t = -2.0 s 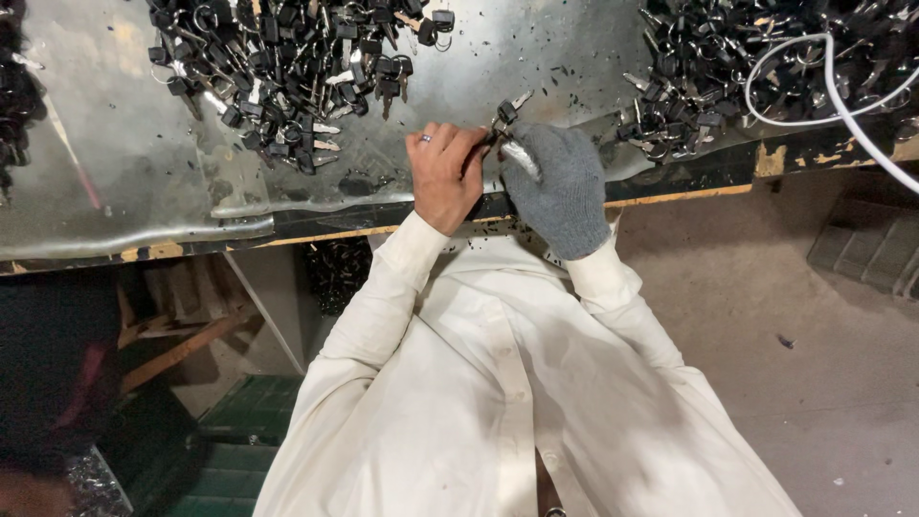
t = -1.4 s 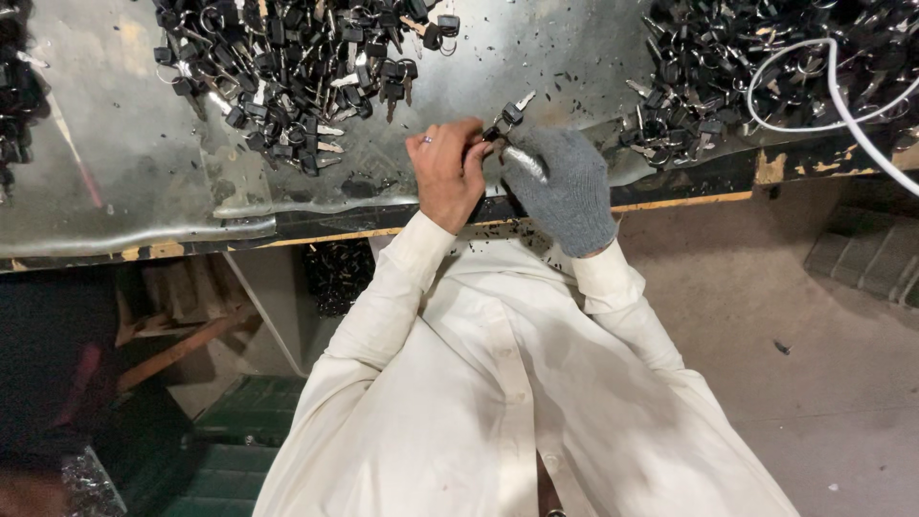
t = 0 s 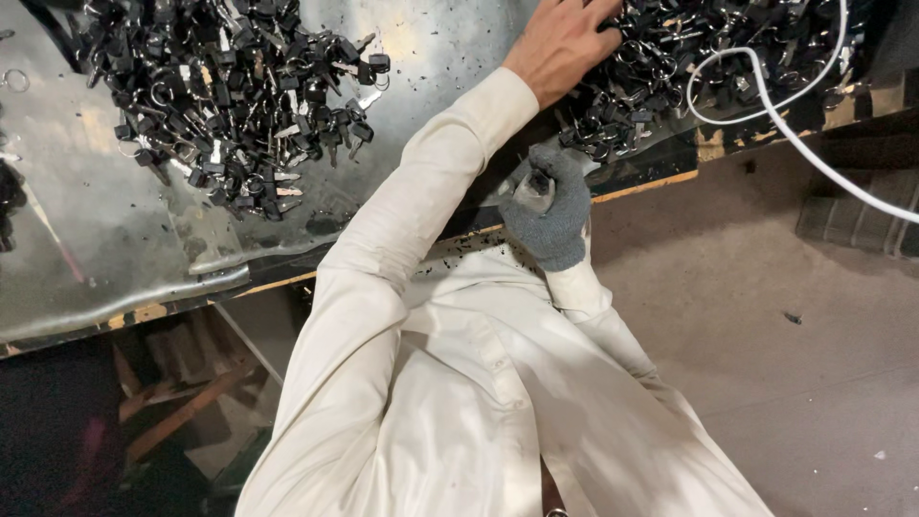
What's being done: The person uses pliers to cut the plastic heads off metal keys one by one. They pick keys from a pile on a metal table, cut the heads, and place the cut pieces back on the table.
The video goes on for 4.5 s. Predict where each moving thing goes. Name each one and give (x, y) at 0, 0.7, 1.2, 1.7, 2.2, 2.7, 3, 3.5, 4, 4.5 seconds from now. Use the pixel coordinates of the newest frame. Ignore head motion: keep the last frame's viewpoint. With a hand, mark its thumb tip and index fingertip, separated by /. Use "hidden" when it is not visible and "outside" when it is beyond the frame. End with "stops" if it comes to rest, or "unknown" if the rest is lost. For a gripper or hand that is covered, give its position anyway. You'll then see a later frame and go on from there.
cutting tool with wrapped handle: (536, 187) (534, 187) (534, 192) (539, 139) (475, 178) (483, 178) (464, 181) (456, 193) (483, 198) (461, 205)
bunch of black-headed keys: hidden hidden (487, 103) (497, 133) (470, 134) (461, 138) (462, 129) (461, 132) (456, 137) (442, 139)
left hand: (599, 39)/(608, 33) (533, 72)/(544, 57) (480, 128)/(474, 101) (473, 153)/(477, 144) (442, 170)/(447, 158) (441, 167)/(440, 157) (443, 172)/(448, 154) (429, 183)/(441, 148) (433, 174)/(436, 153) (420, 172)/(396, 140)
right hand: (509, 197)/(541, 157) (505, 197)/(533, 158) (502, 201)/(527, 167) (528, 136)/(547, 91) (471, 183)/(471, 153) (468, 180)/(474, 153) (461, 183)/(453, 163) (457, 188)/(449, 155) (458, 178)/(457, 160) (455, 207)/(450, 184)

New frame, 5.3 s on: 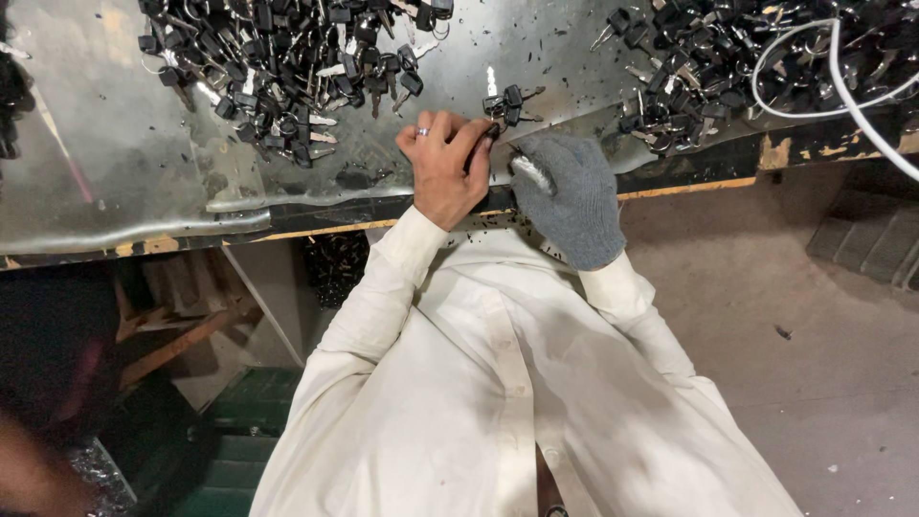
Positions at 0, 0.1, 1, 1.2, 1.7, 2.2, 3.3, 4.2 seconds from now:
cutting tool with wrapped handle: (530, 171) (527, 168) (512, 155) (518, 147) (535, 162) (561, 161) (539, 156) (512, 152)
bunch of black-headed keys: (504, 109) (502, 107) (495, 111) (493, 111) (495, 110) (517, 115) (516, 95) (515, 94)
left hand: (483, 142)/(489, 125) (484, 144)/(485, 123) (476, 141)/(480, 139) (477, 143)/(481, 139) (498, 136)/(480, 105) (503, 99)/(522, 87) (490, 138)/(496, 127) (486, 139)/(496, 127)
right hand: (519, 177)/(527, 145) (518, 169)/(529, 138) (503, 155)/(503, 125) (504, 151)/(503, 125) (522, 170)/(536, 122) (534, 176)/(561, 128) (530, 156)/(541, 126) (511, 152)/(507, 127)

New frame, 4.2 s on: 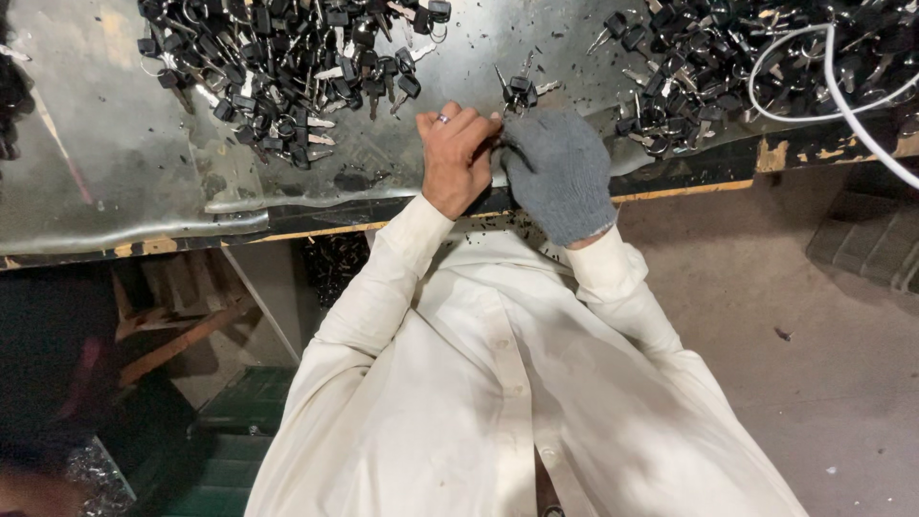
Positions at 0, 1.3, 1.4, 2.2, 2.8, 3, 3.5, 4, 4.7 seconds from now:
cutting tool with wrapped handle: (514, 154) (503, 165) (503, 164) (575, 171) (575, 102) (536, 149) (513, 153) stops
bunch of black-headed keys: (517, 98) (507, 103) (508, 101) (513, 110) (544, 97) (514, 94) (513, 101) stops
left hand: (488, 141)/(498, 130) (482, 147)/(475, 119) (482, 150)/(477, 123) (483, 89)/(530, 53) (510, 130)/(525, 109) (506, 125)/(498, 104) (489, 144)/(497, 136) (490, 143)/(501, 129) (485, 144)/(475, 106)
right hand: (514, 154)/(510, 129) (500, 164)/(502, 134) (501, 161)/(503, 129) (556, 175)/(572, 101) (555, 124)/(601, 77) (531, 153)/(541, 114) (514, 154)/(515, 125) (516, 153)/(514, 124) (510, 147)/(508, 124)

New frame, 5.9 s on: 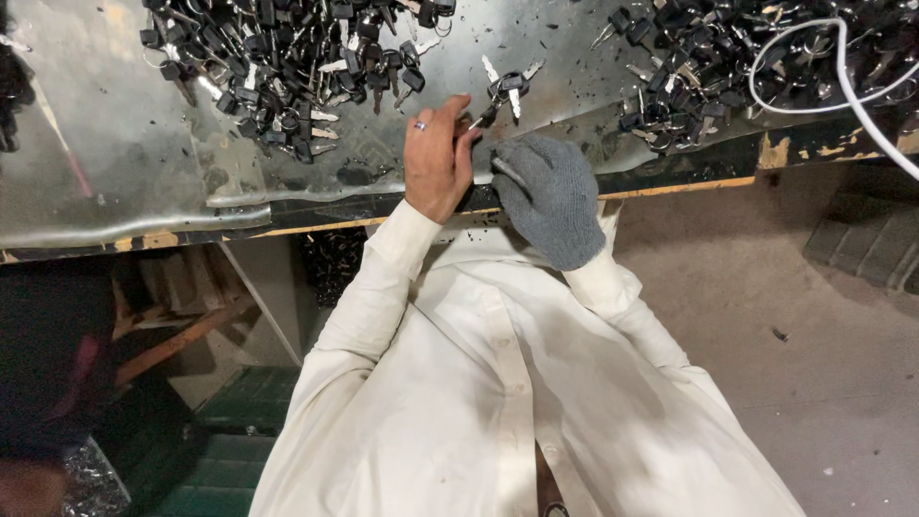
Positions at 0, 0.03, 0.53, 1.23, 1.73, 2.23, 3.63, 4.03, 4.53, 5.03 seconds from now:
cutting tool with wrapped handle: (510, 172) (509, 171) (531, 167) (560, 163) (577, 157) (586, 145) (524, 145) (525, 145) (506, 157) (530, 153)
bunch of black-headed keys: (504, 93) (502, 95) (502, 108) (522, 156) (527, 159) (514, 146) (521, 103) (520, 99) (515, 99) (506, 107)
left hand: (469, 133)/(466, 101) (471, 133)/(463, 99) (481, 145)/(477, 103) (501, 158)/(510, 143) (504, 153)/(511, 141) (501, 145)/(524, 112) (489, 137)/(494, 123) (490, 133)/(497, 119) (472, 144)/(494, 108) (477, 146)/(489, 118)
right hand: (502, 176)/(504, 146) (502, 171)/(505, 143) (532, 143)/(520, 123) (524, 176)/(556, 132) (535, 177)/(561, 124) (546, 155)/(570, 112) (517, 147)/(517, 123) (520, 147)/(517, 123) (508, 159)/(509, 127) (516, 147)/(516, 124)

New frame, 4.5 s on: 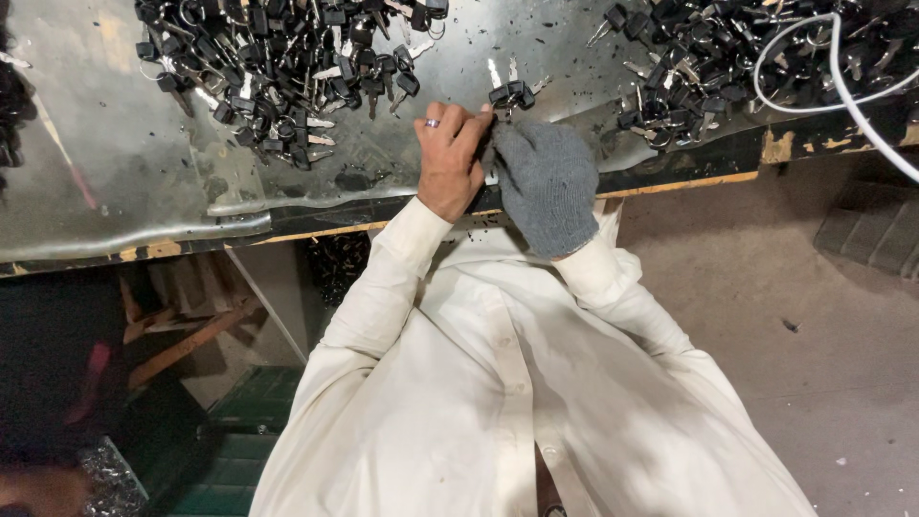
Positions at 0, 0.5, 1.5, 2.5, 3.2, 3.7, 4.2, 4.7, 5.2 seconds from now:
cutting tool with wrapped handle: (501, 158) (525, 153) (496, 169) (536, 152) (521, 143) (559, 171) (573, 160) (568, 161) (529, 153)
bunch of black-headed keys: (510, 98) (501, 107) (497, 107) (516, 91) (515, 94) (533, 134) (533, 146) (535, 153) (517, 106)
left hand: (468, 144)/(489, 107) (473, 146)/(484, 118) (476, 151)/(471, 112) (483, 122)/(492, 108) (487, 124)/(496, 103) (513, 161)/(520, 135) (519, 182)/(528, 146) (517, 165)/(522, 149) (483, 139)/(487, 126)
right hand: (503, 159)/(502, 128) (511, 147)/(510, 124) (496, 169)/(498, 137) (539, 165)/(547, 121) (515, 147)/(524, 112) (538, 187)/(556, 142) (541, 165)/(566, 118) (533, 161)/(556, 131) (518, 156)/(528, 125)

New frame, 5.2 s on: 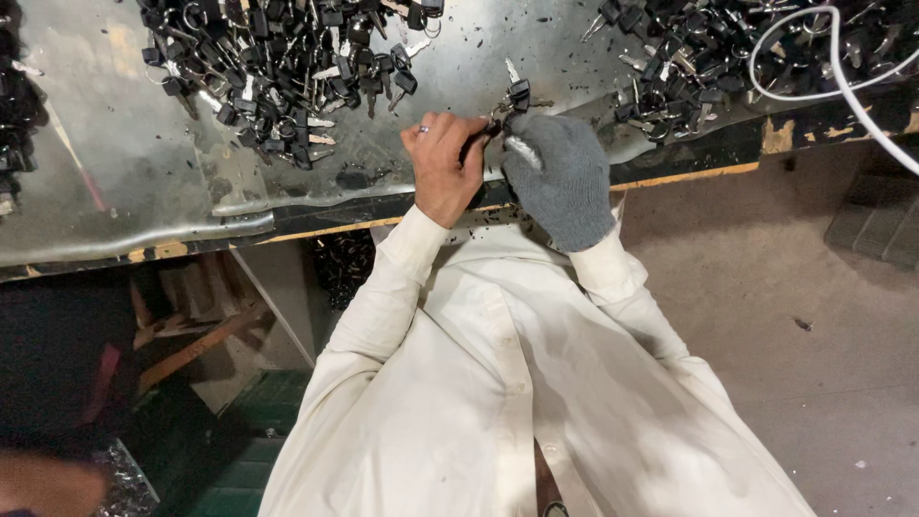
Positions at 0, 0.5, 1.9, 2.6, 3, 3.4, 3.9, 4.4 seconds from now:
cutting tool with wrapped handle: (523, 151) (566, 148) (537, 165) (544, 154) (550, 119) (554, 91) (532, 109) (532, 111)
left hand: (479, 138)/(482, 125) (477, 109)/(511, 77) (486, 135)/(511, 104) (509, 145)/(501, 131) (512, 141)/(490, 121) (507, 140)/(497, 130) (498, 149)/(496, 124) (491, 124)/(488, 115)
right hand: (513, 154)/(521, 123) (567, 142)/(582, 98) (532, 186)/(533, 141) (537, 173)/(538, 124) (521, 136)/(544, 104) (537, 93)/(547, 72) (509, 126)/(520, 86) (525, 119)/(519, 86)

